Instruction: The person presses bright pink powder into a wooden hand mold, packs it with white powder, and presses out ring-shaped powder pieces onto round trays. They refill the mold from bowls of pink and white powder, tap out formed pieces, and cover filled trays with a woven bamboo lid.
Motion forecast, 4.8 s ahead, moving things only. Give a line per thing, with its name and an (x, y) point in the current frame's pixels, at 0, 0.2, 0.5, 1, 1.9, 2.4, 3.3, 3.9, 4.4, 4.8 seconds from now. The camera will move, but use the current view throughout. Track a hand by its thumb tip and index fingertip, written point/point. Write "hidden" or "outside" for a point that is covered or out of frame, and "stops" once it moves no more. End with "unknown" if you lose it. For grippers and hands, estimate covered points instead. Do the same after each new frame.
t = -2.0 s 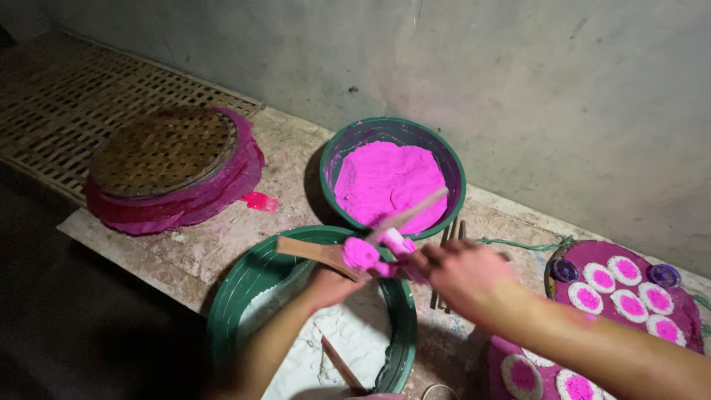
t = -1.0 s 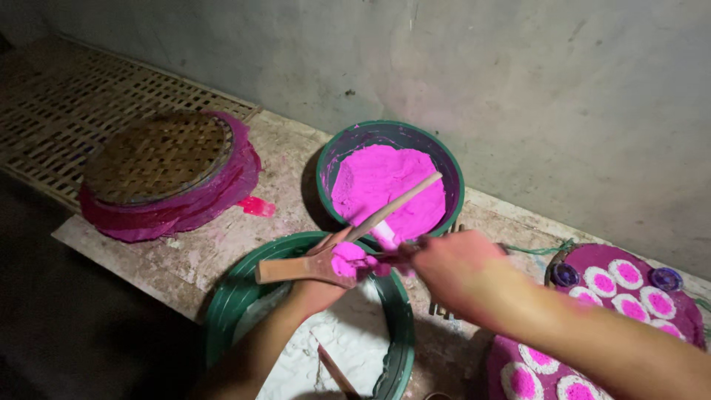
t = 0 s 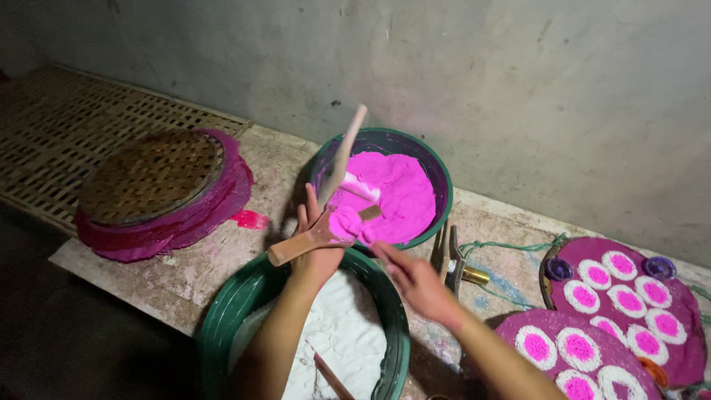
wooden dough press with brass barrel and pink-stained plunger: (339, 219) (318, 201) (299, 192) (459, 348) outside outside (691, 399) outside outside outside
pink-stained wooden spatula: (369, 241) (353, 265) (392, 190) (388, 211) stops
pink-lined round tray of nine dough rounds: (572, 361) (572, 361) (572, 361) (572, 361) (572, 361) (572, 361) (572, 361) (572, 361) outside outside
left hand: (345, 231)/(338, 203) (323, 217)/(288, 181) (312, 215)/(316, 210) (447, 367)/(434, 338) (653, 314)/outside (629, 301)/(636, 309) (612, 335)/(605, 353) (471, 344)/(471, 320) (458, 365)/(460, 354) (476, 359)/(476, 338)
right hand: (389, 264)/(379, 239) (375, 285)/(362, 259) (399, 193)/(392, 177) (536, 387)/(538, 332) outside outside outside outside outside outside

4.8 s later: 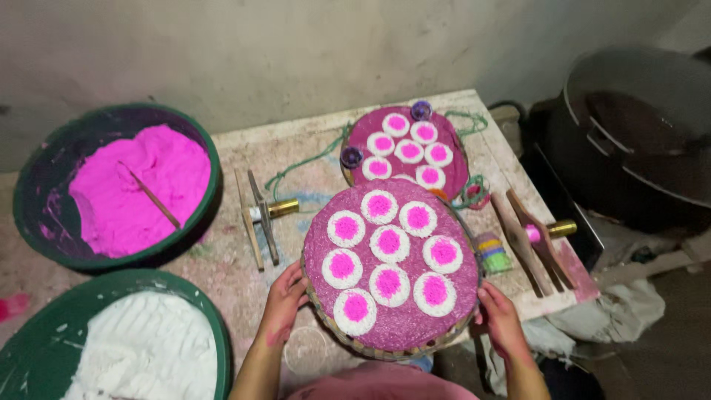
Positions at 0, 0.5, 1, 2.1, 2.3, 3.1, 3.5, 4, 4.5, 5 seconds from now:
pink-lined round tray of nine dough rounds: (390, 267) (404, 135) (405, 151) stops
small light pink cup: (475, 196) hidden hidden (481, 204) (496, 219) (396, 298) (366, 257) (357, 219) (346, 141) (346, 141)
small red cup: (475, 193) hidden hidden (484, 201) (499, 217) (398, 296) (368, 255) (356, 214) (346, 135) (346, 134)
small green cup: (495, 263) (495, 263) (495, 263) (495, 263) (495, 263) (494, 268) (453, 232) (381, 202) (392, 201) (402, 200)
left hand: (305, 277)/(304, 258) (342, 140)/(339, 124) (353, 153)/(341, 144) (340, 229)/(339, 212) (381, 255)/(384, 234) (398, 285)/(409, 283) (361, 245)/(374, 242) (351, 203)/(349, 194) (323, 185)/(322, 179) (330, 191)/(330, 185)
right hand: (480, 289)/(473, 282) (473, 146)/(472, 143) (467, 159)/(469, 157) (485, 206)/(499, 196) (501, 218)/(517, 201) (509, 272)/(510, 264) (463, 223)/(465, 218) (383, 199)/(377, 188) (349, 129)/(356, 126) (351, 126)/(350, 122)

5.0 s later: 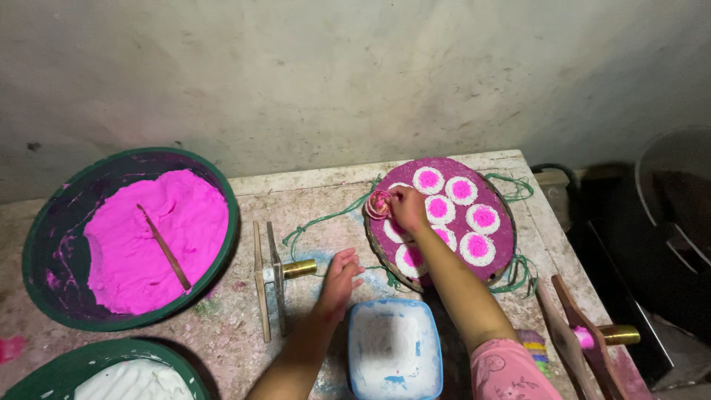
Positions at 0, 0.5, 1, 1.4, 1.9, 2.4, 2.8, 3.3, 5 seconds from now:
small red cup: (379, 202) (487, 175) (490, 187) stops
small green cup: (435, 281) (449, 279) stops
round woven bamboo tray: hidden hidden hidden outside outside outside outside (354, 334) hidden
left hand: (355, 260)/(355, 249) (327, 274)/(330, 264) (324, 285)/(328, 273) (286, 330)/(292, 312) outside outside outside (242, 380)/(250, 352) (202, 297)/(206, 274)
right hand: (385, 192)/(384, 187) (494, 170)/(500, 169) (504, 180)/(510, 177) (421, 278)/(417, 270) (282, 351)/(272, 345) outside outside/(159, 398) (449, 381)/(463, 349) unknown

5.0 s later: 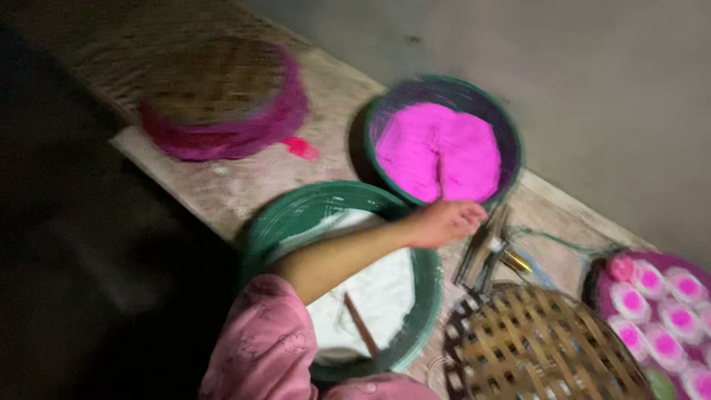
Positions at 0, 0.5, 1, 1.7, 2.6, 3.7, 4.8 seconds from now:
round woven bamboo tray: hidden hidden (537, 327) outside (558, 399) outside outside
bright pink mesh liner: hidden (222, 134) (222, 106) (554, 256) (513, 372) (520, 376) (522, 379)
left hand: (466, 228)/(477, 215) (196, 137)/(195, 132) (209, 71)/(206, 69) (627, 183)/(642, 182) (467, 349)/(445, 311) (467, 365)/(467, 329) (468, 336)/(472, 311)

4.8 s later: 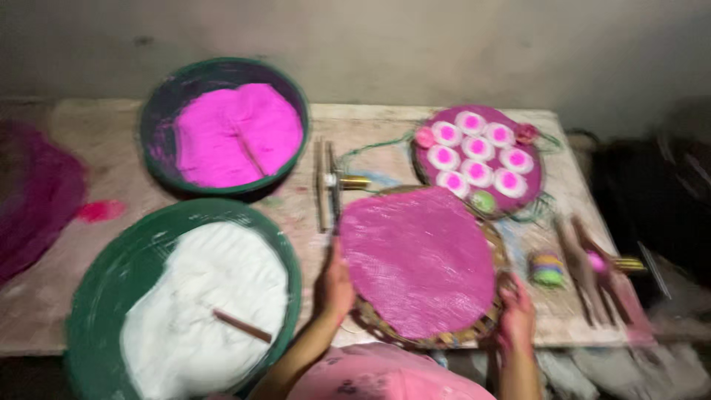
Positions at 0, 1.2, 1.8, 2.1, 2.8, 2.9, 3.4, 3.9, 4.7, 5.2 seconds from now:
wooden dough press with brass barrel and pink-stained plunger: (595, 264) (595, 264) (595, 264) (595, 264) (595, 264) (595, 264) (595, 264) (599, 262) (629, 291) (558, 213)
thin white ring mold: hidden hidden hidden hidden hidden hidden hidden hidden (340, 318) (392, 269)
round woven bamboo tray: (428, 270) hidden (374, 207) (392, 222) (418, 271) (418, 266) (418, 261) (420, 260) (422, 252) (422, 252)
bright pink mesh liner: (417, 261) (112, 206) stops
dark red mesh liner: hidden outside outside outside (410, 245) (419, 251) stops
left hand: (346, 262)/(339, 241) outside outside outside (433, 296)/(432, 260) (404, 266)/(397, 232) (367, 282)/(357, 264) (369, 285)/(355, 256) (331, 318)/(324, 314) (374, 269)/(367, 265)
right hand: (503, 289)/(513, 269) (304, 164)/(317, 153) (326, 166)/(341, 160) (394, 191)/(401, 178) (478, 245)/(481, 232) (483, 250)/(488, 237) (390, 289)/(387, 251) (576, 299)/(631, 276) (592, 294)/(646, 295) (519, 265)/(530, 240)

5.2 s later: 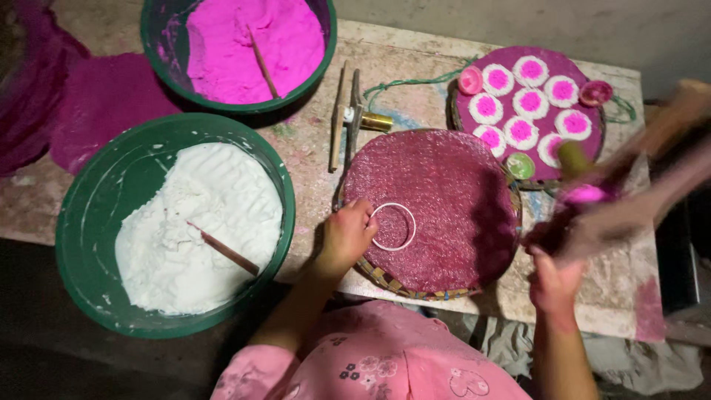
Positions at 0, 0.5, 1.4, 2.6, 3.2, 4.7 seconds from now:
wooden dough press with brass barrel and pink-stained plunger: (605, 200) (418, 235) (410, 202) (565, 197) (578, 224) (328, 278)
thin white ring mold: (391, 227) (388, 226) (388, 226) (391, 224) (391, 223) (360, 165)
left hand: (372, 223)/(366, 217) (319, 150)/(363, 147) (332, 150)/(348, 157) (385, 250)/(388, 207) (369, 253)/(384, 239) (296, 277)/(294, 270)
right hand: (537, 250)/(560, 225) (466, 244)/(449, 276) (436, 218)/(448, 228) (605, 244)/(544, 236) (605, 275)/(541, 263) (349, 282)/(353, 249)

